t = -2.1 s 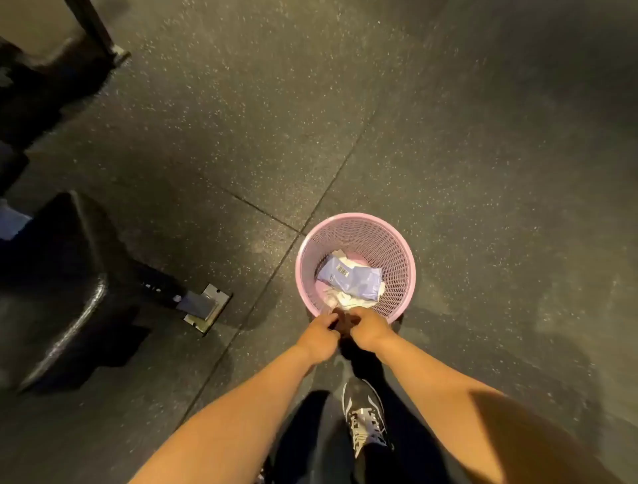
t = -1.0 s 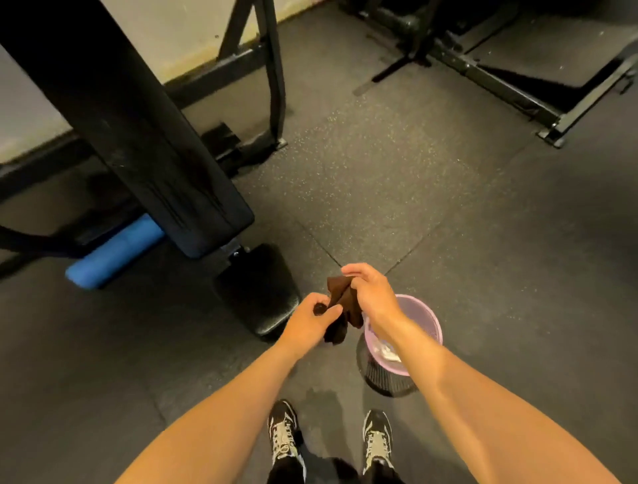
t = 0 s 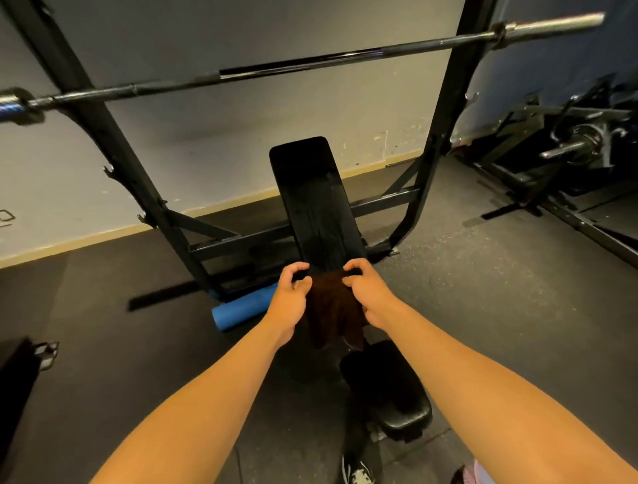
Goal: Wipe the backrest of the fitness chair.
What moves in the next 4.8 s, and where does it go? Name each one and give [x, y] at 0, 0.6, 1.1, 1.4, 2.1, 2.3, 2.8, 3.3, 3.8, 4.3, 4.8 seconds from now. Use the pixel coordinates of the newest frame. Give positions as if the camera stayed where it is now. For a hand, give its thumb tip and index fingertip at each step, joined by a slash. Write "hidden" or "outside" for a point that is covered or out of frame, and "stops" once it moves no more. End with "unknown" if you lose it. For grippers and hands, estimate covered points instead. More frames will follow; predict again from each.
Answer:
dark brown towel: [333, 307] [298, 189] [292, 178] [289, 167] [286, 158] [283, 160] [280, 144] [325, 138] [285, 147] [291, 141] [319, 140]
left hand: [308, 278]/[312, 264] [291, 187]/[298, 190] [287, 182]/[290, 177] [282, 179]/[276, 167] [289, 173]/[272, 158] [290, 167]/[276, 158] [290, 173]/[279, 149] stops
right hand: [345, 281]/[340, 270] [302, 190]/[309, 171] [300, 170]/[298, 163] [293, 170]/[293, 160] [293, 161]/[293, 146] [291, 158]/[282, 154] [285, 153]/[280, 143] [327, 149]/[331, 136] [289, 148]/[286, 138] [289, 155]/[289, 143] [318, 150]/[321, 140]

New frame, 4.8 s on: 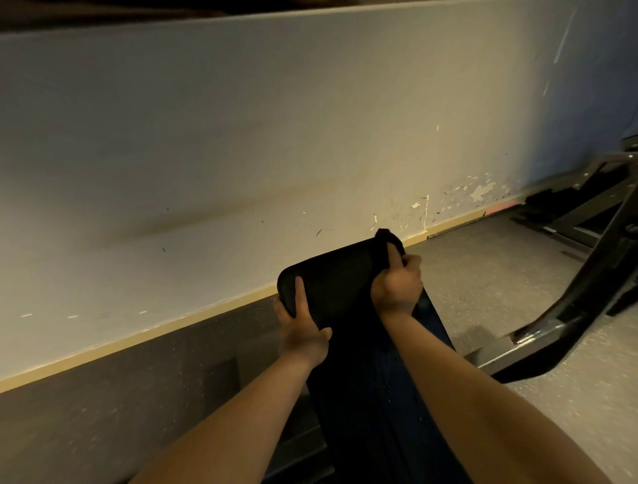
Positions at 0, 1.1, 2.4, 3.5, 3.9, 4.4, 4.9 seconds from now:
dark brown towel: [386, 247] [310, 252] [414, 267] [320, 256] [408, 261] [349, 273] [317, 280]
left hand: [328, 326]/[299, 275] [326, 300]/[289, 277] [328, 327]/[298, 276] [328, 312]/[294, 275] [330, 328]/[298, 276] [329, 326]/[278, 285] [322, 338]/[286, 297]
right hand: [386, 268]/[390, 244] [307, 281]/[299, 257] [407, 282]/[412, 257] [317, 285]/[312, 258] [398, 271]/[409, 251] [356, 310]/[338, 276] [310, 304]/[307, 275]

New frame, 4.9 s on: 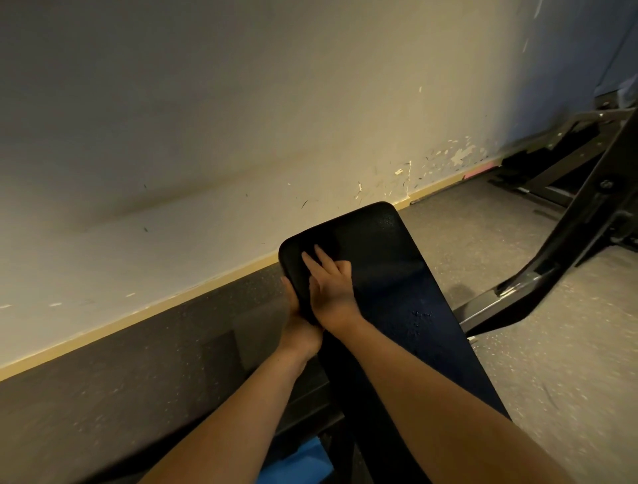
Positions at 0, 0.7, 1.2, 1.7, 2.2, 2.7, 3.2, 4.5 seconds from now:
dark brown towel: [319, 250] [307, 264] [376, 266] [372, 275] [317, 271] [351, 307] [352, 360] [397, 310]
left hand: [328, 304]/[291, 268] [318, 312]/[314, 294] [329, 314]/[285, 274] [324, 319]/[281, 280] [322, 320]/[306, 296] [341, 311]/[322, 293] [335, 343]/[337, 339] [378, 290]/[388, 298]
right hand: [314, 273]/[309, 245] [314, 294]/[294, 268] [368, 294]/[363, 263] [373, 307]/[362, 278] [330, 303]/[309, 277] [364, 314]/[370, 283] [367, 365]/[367, 349] [392, 322]/[410, 283]

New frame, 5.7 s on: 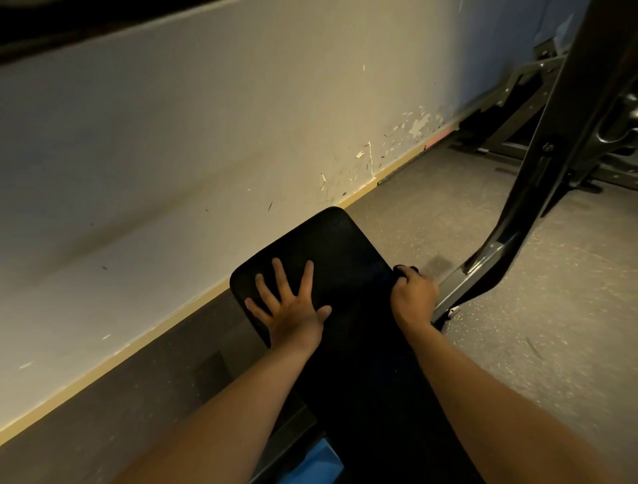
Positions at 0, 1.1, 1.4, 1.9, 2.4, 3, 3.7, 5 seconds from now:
dark brown towel: [402, 273] [346, 212] [392, 263] [299, 208] [308, 213] [264, 328] [314, 308] [315, 347]
left hand: [328, 303]/[309, 258] [330, 300]/[317, 257] [329, 303]/[318, 259] [285, 305]/[232, 269] [287, 310]/[234, 274] [286, 337]/[261, 304] [285, 342]/[270, 326] [290, 382]/[281, 356]
right hand: [406, 277]/[396, 267] [354, 214]/[344, 207] [393, 262]/[387, 261] [303, 220]/[294, 209] [318, 228]/[303, 215] [275, 326]/[247, 309] [275, 314]/[262, 284] [294, 355]/[276, 350]

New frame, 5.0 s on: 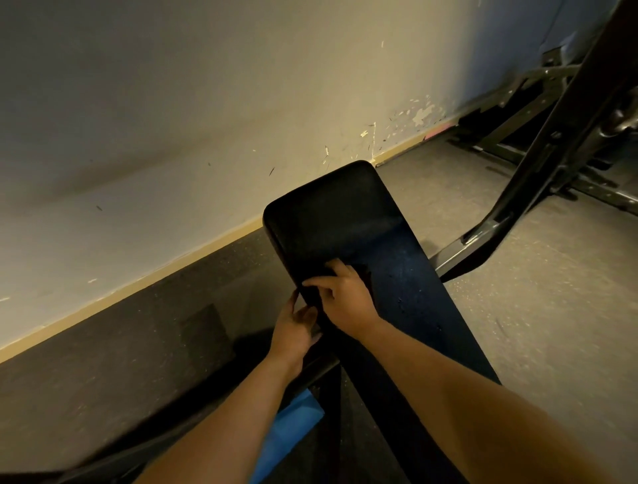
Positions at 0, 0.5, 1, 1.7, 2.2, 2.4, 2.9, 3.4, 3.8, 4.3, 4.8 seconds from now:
dark brown towel: [341, 279] [395, 246] [345, 240] [351, 239] [325, 260] [385, 243] [327, 248] [400, 218] [404, 234] [339, 251] [433, 267]
left hand: [314, 308]/[307, 286] [330, 298]/[305, 278] [327, 304]/[304, 281] [327, 300]/[302, 285] [328, 292]/[308, 288] [326, 300]/[296, 286] [334, 292]/[301, 252] [329, 297]/[309, 245] [331, 297]/[313, 246] [329, 295]/[308, 251] [332, 295]/[315, 247]
right hand: [321, 285]/[304, 279] [390, 244]/[399, 224] [351, 246]/[346, 232] [354, 248]/[346, 228] [324, 272]/[319, 243] [379, 256]/[378, 227] [325, 267]/[320, 230] [384, 229]/[389, 202] [397, 251]/[400, 220] [337, 266]/[331, 236] [421, 281]/[433, 255]

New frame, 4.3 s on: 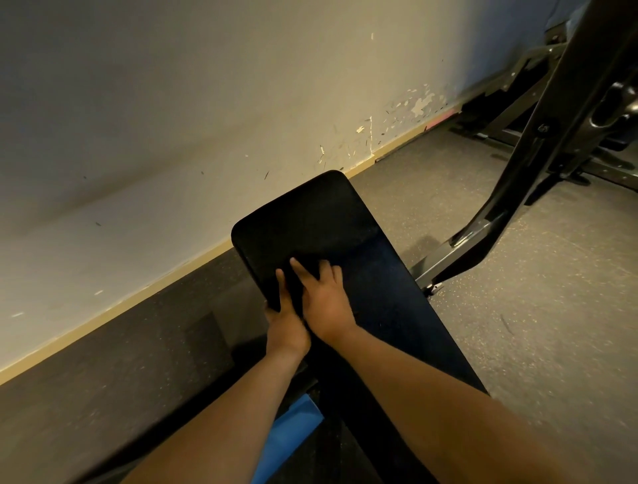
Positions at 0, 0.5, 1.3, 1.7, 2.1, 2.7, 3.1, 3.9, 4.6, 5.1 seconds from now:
dark brown towel: [307, 267] [409, 278] [399, 246] [402, 249] [354, 229] [394, 264] [404, 254] [422, 285] [376, 246] [380, 207]
left hand: [301, 312]/[276, 269] [303, 313]/[280, 266] [303, 317]/[293, 271] [303, 318]/[293, 271] [305, 318]/[294, 271] [302, 320]/[295, 272] [305, 323]/[307, 271] [305, 321]/[311, 270] [306, 320]/[314, 274] [327, 293]/[317, 244]
right hand: [306, 284]/[298, 252] [397, 293]/[410, 264] [379, 261]/[393, 236] [385, 265]/[399, 238] [348, 249]/[347, 215] [379, 281]/[390, 249] [388, 270]/[401, 242] [405, 300]/[422, 270] [368, 266]/[372, 231] [371, 217]/[371, 199]

